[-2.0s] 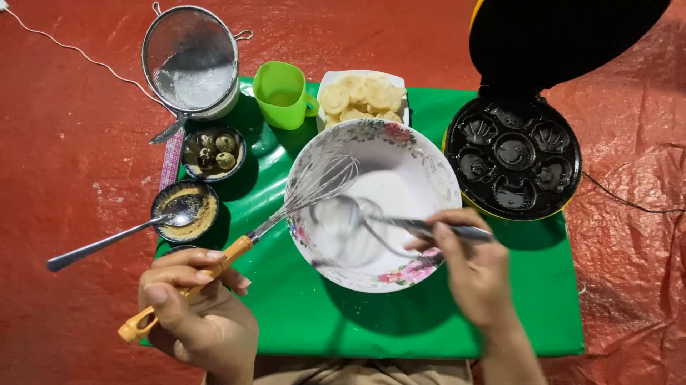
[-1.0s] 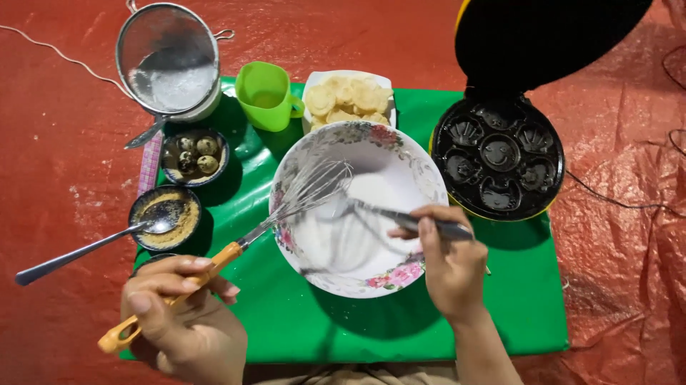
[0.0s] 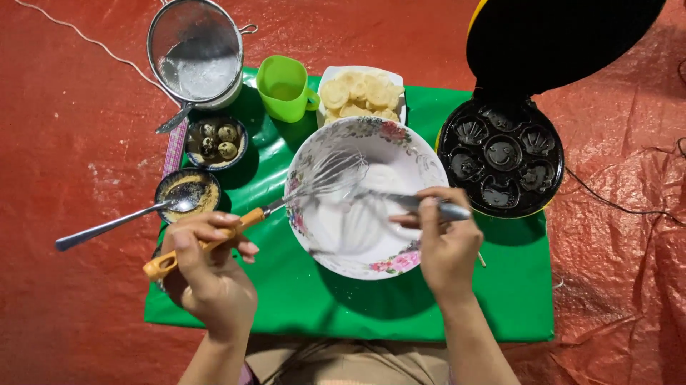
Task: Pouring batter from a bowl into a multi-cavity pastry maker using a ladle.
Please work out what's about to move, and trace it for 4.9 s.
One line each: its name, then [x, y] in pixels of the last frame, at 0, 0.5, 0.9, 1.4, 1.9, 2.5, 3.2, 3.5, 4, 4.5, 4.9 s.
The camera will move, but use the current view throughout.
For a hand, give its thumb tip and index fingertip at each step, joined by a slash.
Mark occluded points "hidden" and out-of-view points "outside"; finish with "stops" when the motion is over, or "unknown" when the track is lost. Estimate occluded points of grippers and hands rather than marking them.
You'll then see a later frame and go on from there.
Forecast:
wire whisk with orange handle: [268, 210] [274, 208] [276, 210] [267, 206] [275, 208] [286, 215] [285, 207] [272, 216] [276, 221] [267, 223] [273, 224]
small metal ladle: [392, 197] [415, 218] [438, 215] [424, 187] [422, 181] [401, 221] [426, 189] [432, 195] [403, 230] [401, 194] [430, 195]
left hand: [177, 234]/[218, 238] [190, 224]/[231, 234] [201, 227]/[240, 241] [176, 224]/[224, 238] [192, 220]/[237, 229] [217, 230]/[260, 237] [200, 219]/[244, 231] [187, 228]/[232, 235] [186, 241]/[234, 245] [168, 260]/[222, 254] [177, 255]/[231, 250]
right hand: [428, 199]/[420, 200] [449, 218]/[438, 218] [485, 219]/[468, 221] [451, 207]/[443, 202] [452, 208]/[443, 195] [444, 215]/[435, 215] [457, 203]/[452, 200] [465, 213]/[452, 209] [443, 226]/[438, 229] [421, 211]/[414, 207] [474, 223]/[465, 214]

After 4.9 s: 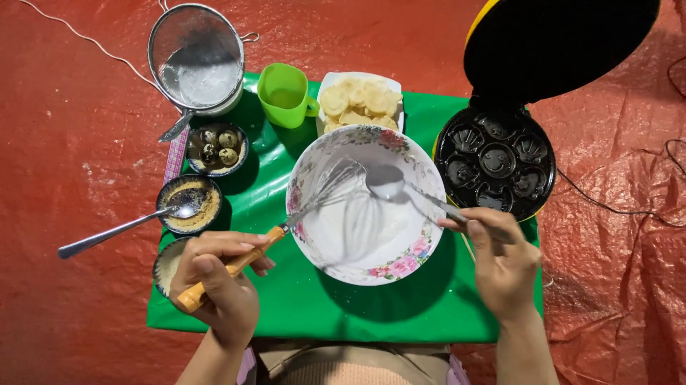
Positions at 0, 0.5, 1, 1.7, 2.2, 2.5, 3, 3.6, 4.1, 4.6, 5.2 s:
wire whisk with orange handle: [285, 228] [284, 238] [288, 242] [281, 232] [291, 227] [271, 228] [284, 230] [272, 230] [264, 241] [276, 238] [272, 241]
small metal ladle: [431, 199] [394, 245] [400, 208] [430, 218] [412, 200] [432, 231] [429, 206] [389, 228] [428, 207] [442, 209] [431, 231]
left hand: [199, 259]/[245, 252] [219, 287]/[254, 260] [213, 296]/[252, 266] [207, 270]/[244, 252] [210, 267]/[249, 247] [188, 261]/[233, 251] [217, 256]/[252, 242] [171, 256]/[232, 244] [173, 272]/[229, 255] [195, 259]/[246, 246] [191, 257]/[243, 246]
right hand: [473, 226]/[464, 217] [423, 255]/[426, 251] [413, 235]/[416, 230] [442, 264]/[444, 258] [431, 224]/[432, 222] [477, 249]/[477, 245] [454, 241]/[456, 231] [438, 237]/[432, 240] [459, 244]/[461, 243] [487, 293]/[489, 287] [449, 268]/[449, 258]

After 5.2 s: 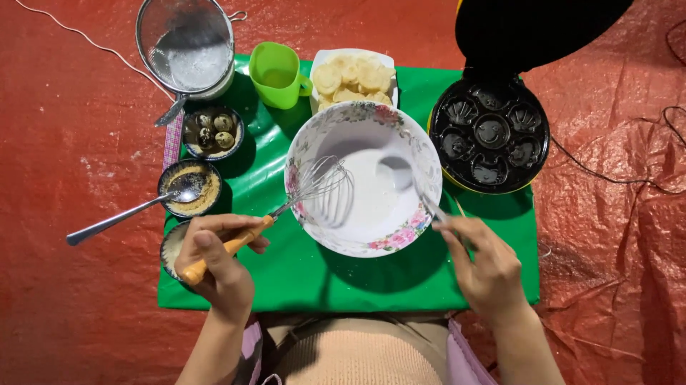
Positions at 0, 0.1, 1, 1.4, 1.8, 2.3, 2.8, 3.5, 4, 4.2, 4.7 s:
wire whisk with orange handle: [273, 216] [269, 217] [268, 215] [276, 207] [282, 205] [279, 206] [279, 205] [277, 209] [277, 208] [275, 209] [263, 207]
small metal ladle: [428, 202] [419, 224] [428, 199] [397, 186] [404, 195] [419, 198] [409, 187] [423, 196] [421, 190] [417, 195] [415, 177]
left hand: [197, 232]/[246, 223] [189, 240]/[238, 228] [182, 246]/[236, 231] [191, 238]/[239, 225] [196, 238]/[242, 223] [189, 233]/[236, 224] [190, 227]/[240, 219] [189, 234]/[238, 225] [190, 229]/[241, 223] [188, 231]/[238, 225] [169, 238]/[221, 226]
right hand: [446, 237]/[445, 227] [448, 252]/[450, 244] [476, 205]/[476, 208] [435, 203]/[438, 203] [423, 202]/[431, 208] [439, 198]/[442, 201] [433, 192]/[434, 192] [462, 187]/[462, 177] [456, 187]/[450, 182] [454, 190]/[448, 185] [435, 191]/[424, 181]

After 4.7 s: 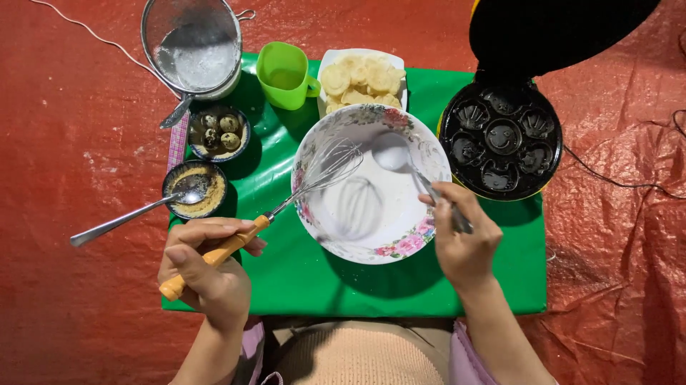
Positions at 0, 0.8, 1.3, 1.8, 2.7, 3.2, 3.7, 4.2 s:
small metal ladle: [424, 184] [411, 166] [419, 228] [430, 178] [437, 200] [421, 215] [443, 199] [440, 206]
right hand: [445, 200]/[434, 189] [426, 194]/[416, 183] [447, 225]/[448, 229] [461, 191]/[454, 193] [480, 205]/[468, 202] [460, 213]/[450, 211] [486, 204]/[474, 201] [478, 211]/[467, 205]

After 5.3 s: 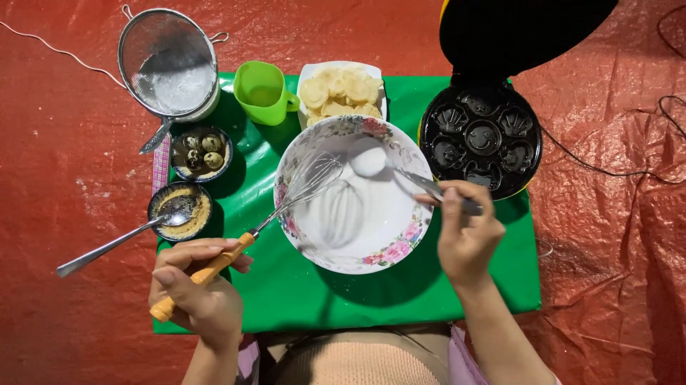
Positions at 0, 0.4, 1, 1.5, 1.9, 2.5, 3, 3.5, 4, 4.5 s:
wire whisk with orange handle: [253, 233] [258, 233] [263, 230] [261, 232] [268, 228] [261, 231] [260, 226] [268, 222] [273, 232] [278, 235]
small metal ladle: [414, 179] [430, 204] [400, 180] [399, 207] [404, 185] [418, 183] [391, 192] [415, 231] [431, 218] [433, 208]
left hand: [159, 273]/[212, 255] [166, 271]/[219, 254] [167, 274]/[223, 253] [171, 271]/[220, 254] [177, 261]/[226, 248] [171, 266]/[221, 250] [169, 266]/[221, 247] [191, 252]/[234, 242] [200, 259]/[245, 248] [191, 255]/[240, 250]
right hand: [451, 193]/[445, 188] [473, 201]/[465, 201] [422, 188]/[414, 184] [443, 195]/[435, 196] [447, 193]/[435, 193] [431, 207]/[421, 192] [421, 205]/[409, 197] [456, 239]/[448, 235] [490, 216]/[476, 217] [506, 192]/[489, 203]

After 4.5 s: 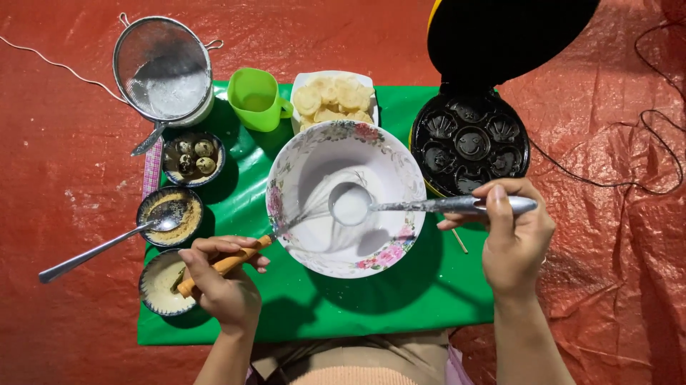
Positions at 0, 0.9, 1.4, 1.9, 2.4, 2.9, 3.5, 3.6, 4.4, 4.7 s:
small metal ladle: [427, 205] [472, 191] [561, 133] [560, 114] [552, 109] [552, 107] [542, 123] [541, 125] [530, 132] [570, 122]
left hand: [181, 254]/[231, 251] [197, 269]/[240, 259] [202, 264]/[243, 257] [210, 257]/[247, 253] stops
right hand: [498, 187]/[482, 200] [547, 179]/[540, 181] [649, 132]/[638, 134] [631, 122]/[626, 124] [616, 125]/[605, 127] [612, 131]/[599, 134] [575, 160]/[571, 157] [570, 163]/[567, 161] [539, 174]/[539, 173] [634, 157]/[632, 157]

